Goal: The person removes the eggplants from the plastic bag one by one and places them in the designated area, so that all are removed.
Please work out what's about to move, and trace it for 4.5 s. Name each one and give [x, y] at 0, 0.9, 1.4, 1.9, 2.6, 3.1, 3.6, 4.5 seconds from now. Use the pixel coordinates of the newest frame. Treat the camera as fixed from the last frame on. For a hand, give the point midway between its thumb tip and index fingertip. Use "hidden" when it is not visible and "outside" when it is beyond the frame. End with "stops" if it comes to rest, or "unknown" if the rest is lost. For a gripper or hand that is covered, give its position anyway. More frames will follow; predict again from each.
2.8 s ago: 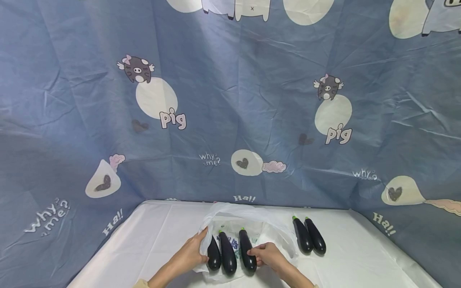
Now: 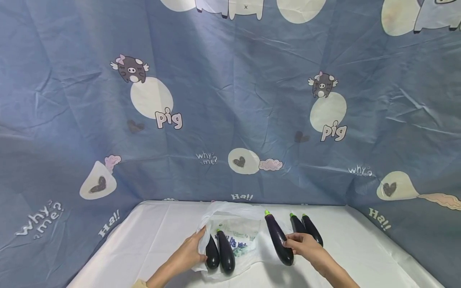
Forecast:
dark purple eggplant: [279, 239] [305, 225] [315, 225] [323, 226] [327, 232] [327, 235] stops
right hand: [280, 241] [304, 227] [315, 225] [321, 226] [327, 233] [327, 237] unknown

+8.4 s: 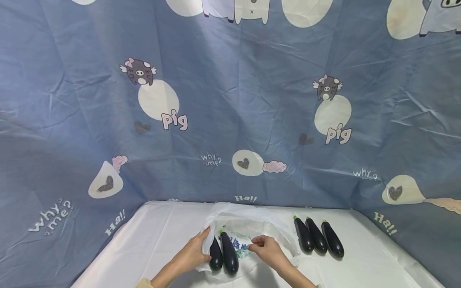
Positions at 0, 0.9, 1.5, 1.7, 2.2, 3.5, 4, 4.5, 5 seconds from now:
dark purple eggplant: [230, 253] [230, 253] [229, 253] [229, 253] [231, 254] [245, 259] [249, 262] [259, 257] [275, 244]
right hand: [245, 244] [228, 251] [226, 256] [227, 256] [228, 256] [246, 260] [249, 263] [261, 258] [277, 245]

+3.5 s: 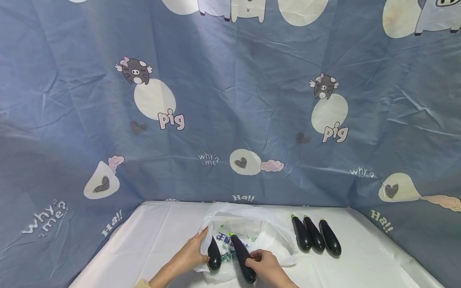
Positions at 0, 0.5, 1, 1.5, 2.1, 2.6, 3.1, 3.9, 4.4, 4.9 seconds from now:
dark purple eggplant: [243, 258] [246, 261] [257, 256] [273, 243] [295, 229] [309, 225] [324, 226] [337, 228] [342, 233] [343, 235]
right hand: [244, 259] [246, 263] [258, 257] [275, 244] [296, 230] [310, 225] [323, 225] [338, 230] [342, 234] unknown

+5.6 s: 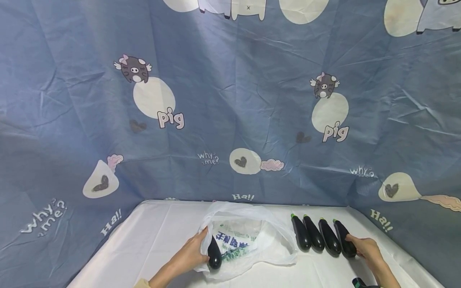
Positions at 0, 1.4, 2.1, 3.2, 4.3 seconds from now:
right hand: [344, 241] [343, 227] [327, 220] [293, 232] [266, 243]

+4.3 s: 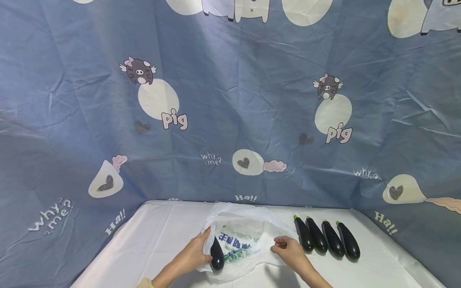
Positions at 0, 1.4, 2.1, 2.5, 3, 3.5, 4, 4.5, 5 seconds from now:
dark purple eggplant: [217, 254] [217, 254] [216, 256] [221, 252] [228, 255] [240, 258] [247, 260] [260, 251] [277, 235]
right hand: [268, 244] [216, 250] [212, 256] [218, 255] [228, 258] [240, 261] [248, 265] [261, 255] [277, 239]

